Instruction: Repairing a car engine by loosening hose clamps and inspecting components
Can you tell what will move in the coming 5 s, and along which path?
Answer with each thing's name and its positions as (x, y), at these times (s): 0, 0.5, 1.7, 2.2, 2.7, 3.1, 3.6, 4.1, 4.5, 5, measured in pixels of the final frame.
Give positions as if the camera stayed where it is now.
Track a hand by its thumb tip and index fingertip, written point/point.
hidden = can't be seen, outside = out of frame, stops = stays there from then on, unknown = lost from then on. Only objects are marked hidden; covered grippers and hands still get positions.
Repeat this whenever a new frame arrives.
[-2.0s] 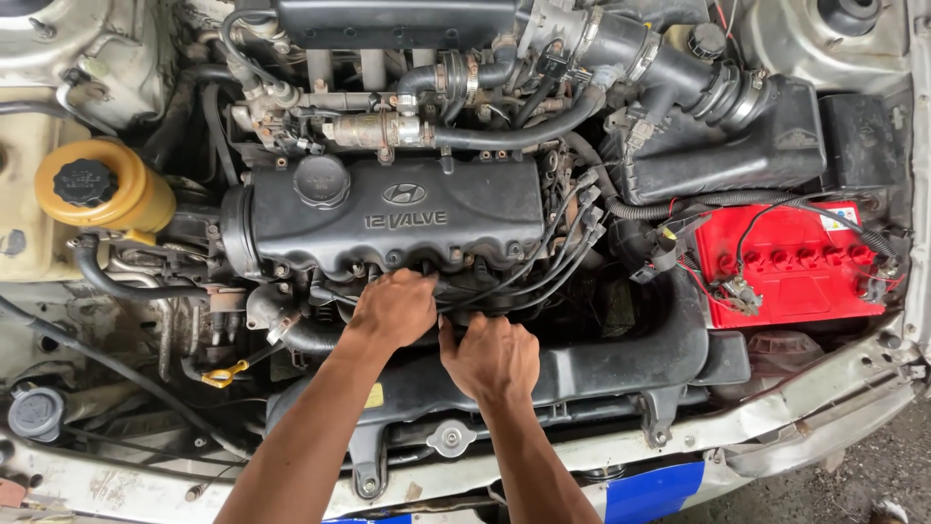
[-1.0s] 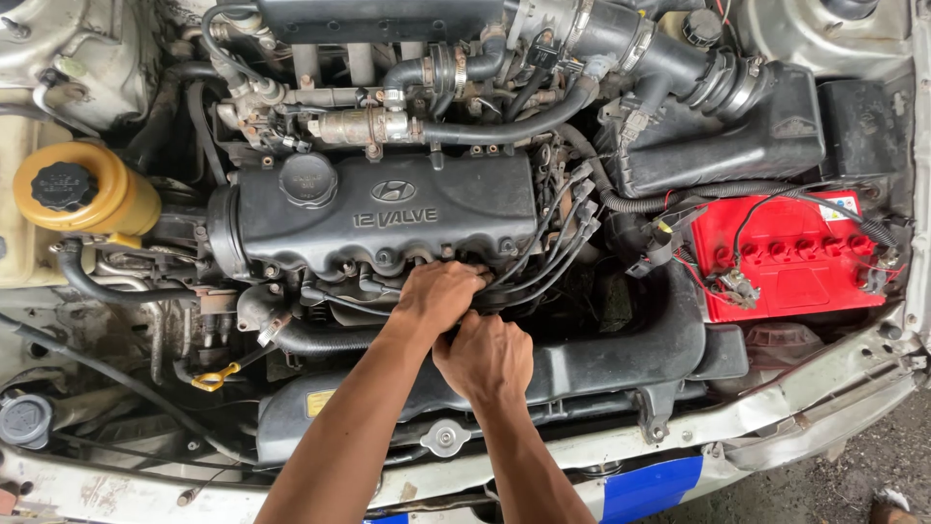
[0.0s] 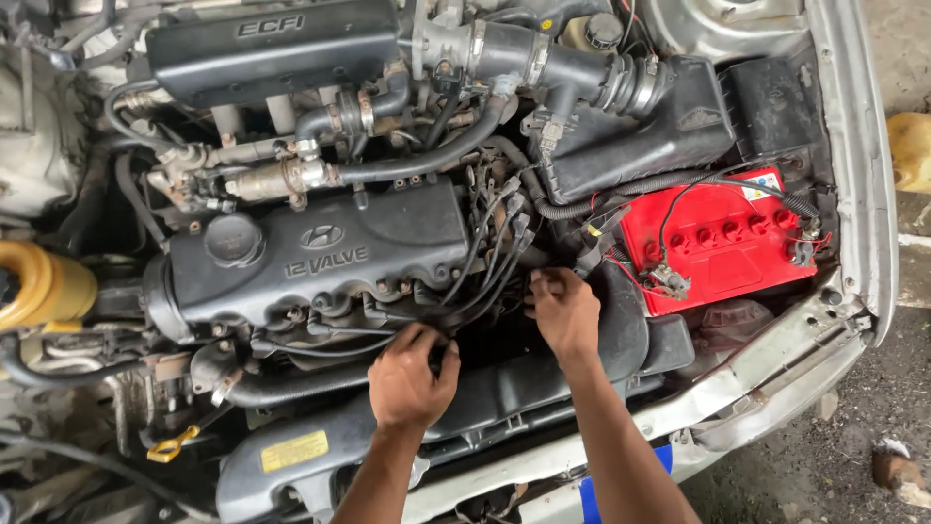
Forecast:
black spark plug wires: (468, 298) (468, 298) (474, 290) (478, 276) (473, 273) (475, 268) (471, 259) (461, 243) stops
left hand: (452, 348)/(445, 345) (444, 338)/(433, 359) (436, 214)/(427, 208) (436, 200)/(419, 207) (433, 192)/(419, 204) (432, 194)/(419, 203) (433, 189)/(419, 201) (432, 191)/(419, 203) (431, 189)/(417, 200) (432, 197)/(419, 205)
right hand: (531, 275)/(534, 274) (531, 226)/(533, 241) (527, 214)/(528, 220) (526, 207)/(526, 212) (532, 207)/(529, 209) (519, 189)/(516, 192) (496, 171)/(499, 168) (465, 198)/(484, 186) (484, 181)/(488, 191) (483, 168)/(493, 173)

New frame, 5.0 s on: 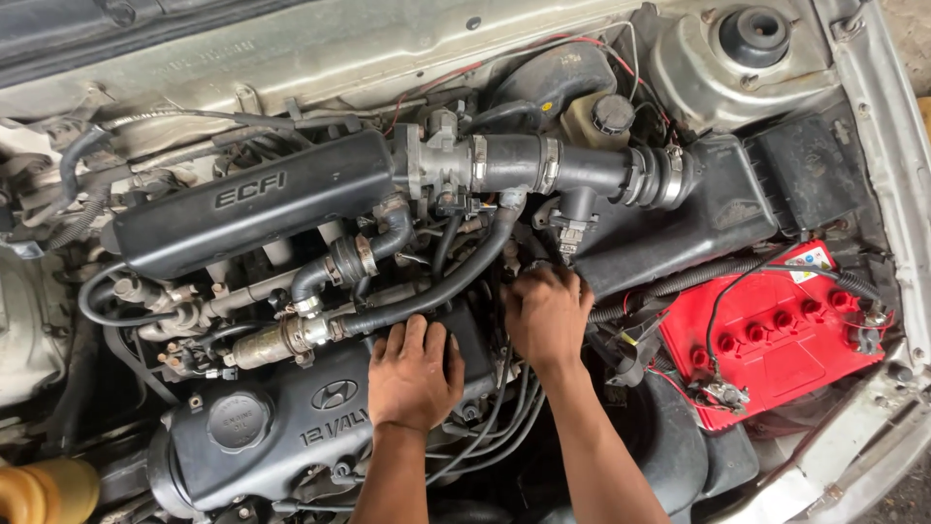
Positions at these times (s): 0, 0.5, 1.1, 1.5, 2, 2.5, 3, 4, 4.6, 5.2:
left hand: (451, 343)/(437, 350) (450, 340)/(434, 349) (451, 341)/(437, 348) (451, 341)/(438, 352) (450, 344)/(436, 351) (450, 344)/(434, 341) (447, 346)/(435, 347) (452, 345)/(434, 355) (461, 345)/(439, 352) (559, 360)/(549, 356)
right hand: (501, 291)/(511, 291) (524, 303)/(502, 273) (556, 243)/(573, 266) (555, 249)/(573, 263) (487, 203)/(483, 202) (488, 203)/(487, 194) (467, 224)/(479, 202) (663, 399)/(666, 380) (782, 331)/(786, 344) (808, 326)/(802, 346)

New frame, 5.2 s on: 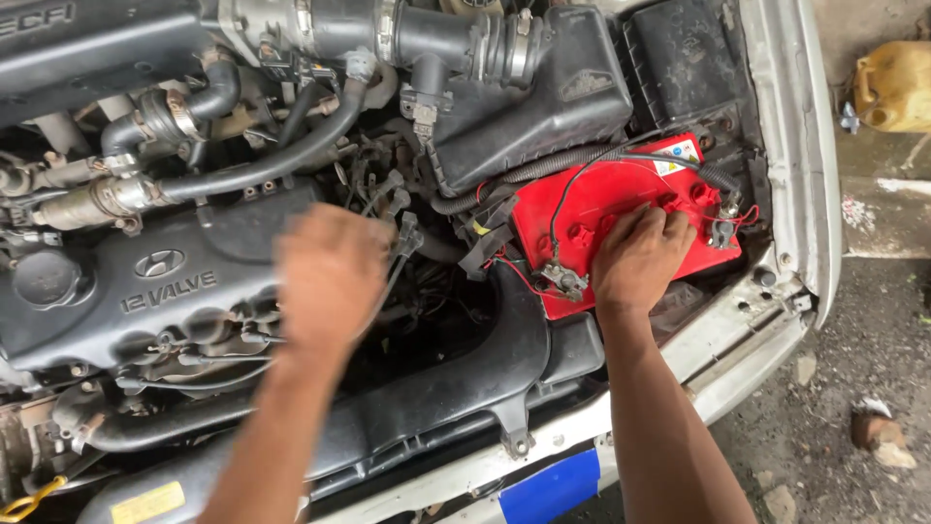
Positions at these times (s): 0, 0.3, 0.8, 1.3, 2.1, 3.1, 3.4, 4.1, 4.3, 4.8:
left hand: (379, 235)/(369, 231) (541, 300)/(534, 277) (526, 305)/(526, 288) (553, 244)/(545, 245) (497, 189)/(485, 183) (559, 207)/(556, 168) (609, 168)/(598, 144) (624, 169)/(611, 141) stops
right hand: (644, 209)/(639, 231) (645, 215)/(643, 231) (644, 213)/(639, 232) (644, 214)/(637, 231) (641, 212)/(634, 232) (642, 210)/(639, 227) (649, 222)/(654, 216) (708, 179)/(720, 179) (712, 180)/(723, 191) (747, 170)/(720, 171)

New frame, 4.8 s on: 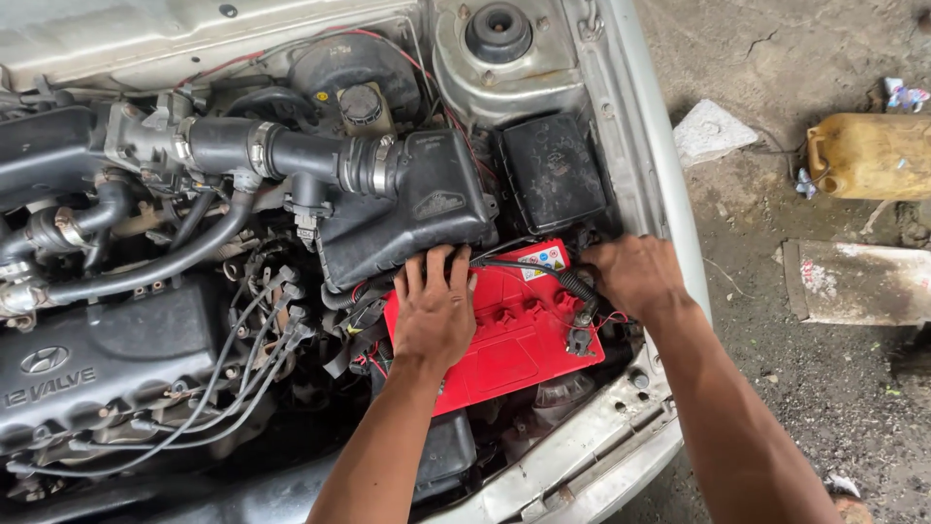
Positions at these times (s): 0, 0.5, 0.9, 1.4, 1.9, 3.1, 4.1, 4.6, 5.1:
left hand: (471, 281)/(465, 254) (471, 280)/(465, 253) (469, 275)/(464, 249) (464, 280)/(462, 248) (451, 300)/(466, 246) (438, 114)/(435, 129) (438, 113)/(427, 125) (435, 105)/(423, 118) (424, 95)/(421, 108)
right hand: (607, 278)/(590, 275) (606, 204)/(602, 196) (599, 182)/(600, 158) (560, 144)/(570, 108) (535, 108)/(562, 93) (530, 86)/(532, 33) (539, 91)/(543, 41) (540, 87)/(550, 43) (452, 22)/outside

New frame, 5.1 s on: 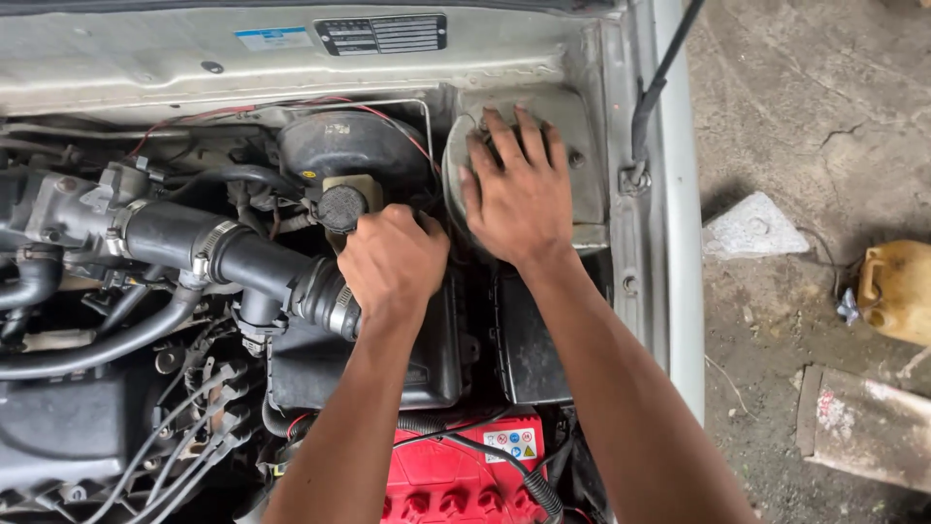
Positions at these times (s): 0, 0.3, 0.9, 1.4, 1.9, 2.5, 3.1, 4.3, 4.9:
left hand: (414, 231)/(410, 239) (393, 205)/(379, 190) (398, 191)/(398, 187) (403, 206)/(400, 217) (404, 152)/(419, 163) (332, 129)/(336, 95) (350, 249)/(343, 227) outside outside
right hand: (460, 165)/(469, 138) (471, 166)/(471, 139) (471, 161)/(469, 135) (472, 159)/(467, 133) (470, 160)/(465, 133) (462, 162)/(464, 133) (454, 167)/(453, 152) (215, 292)/(220, 272) (244, 185)/(258, 166)

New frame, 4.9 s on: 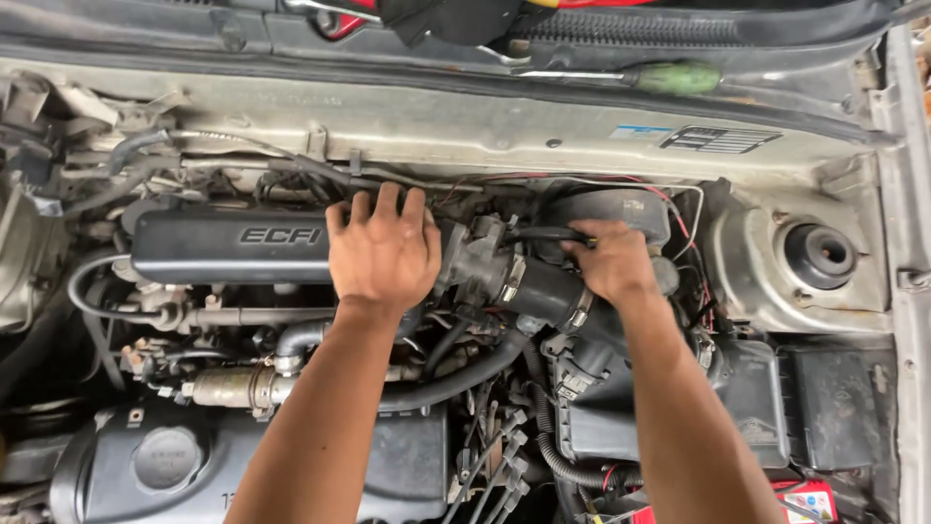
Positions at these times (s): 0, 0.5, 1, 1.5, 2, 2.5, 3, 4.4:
left hand: (421, 219)/(413, 209) (423, 225)/(416, 214) (423, 222)/(414, 216) (422, 218)/(411, 214) (330, 173)/(326, 188) (315, 172)/(313, 193) (320, 179)/(313, 199) (225, 328)/(234, 333)
right hand: (560, 250)/(564, 233) (562, 241)/(572, 229) (509, 240)/(544, 223) (543, 248)/(550, 238) (524, 198)/(547, 232) (350, 183)/(352, 179) (352, 196)/(360, 200) (330, 177)/(365, 189)

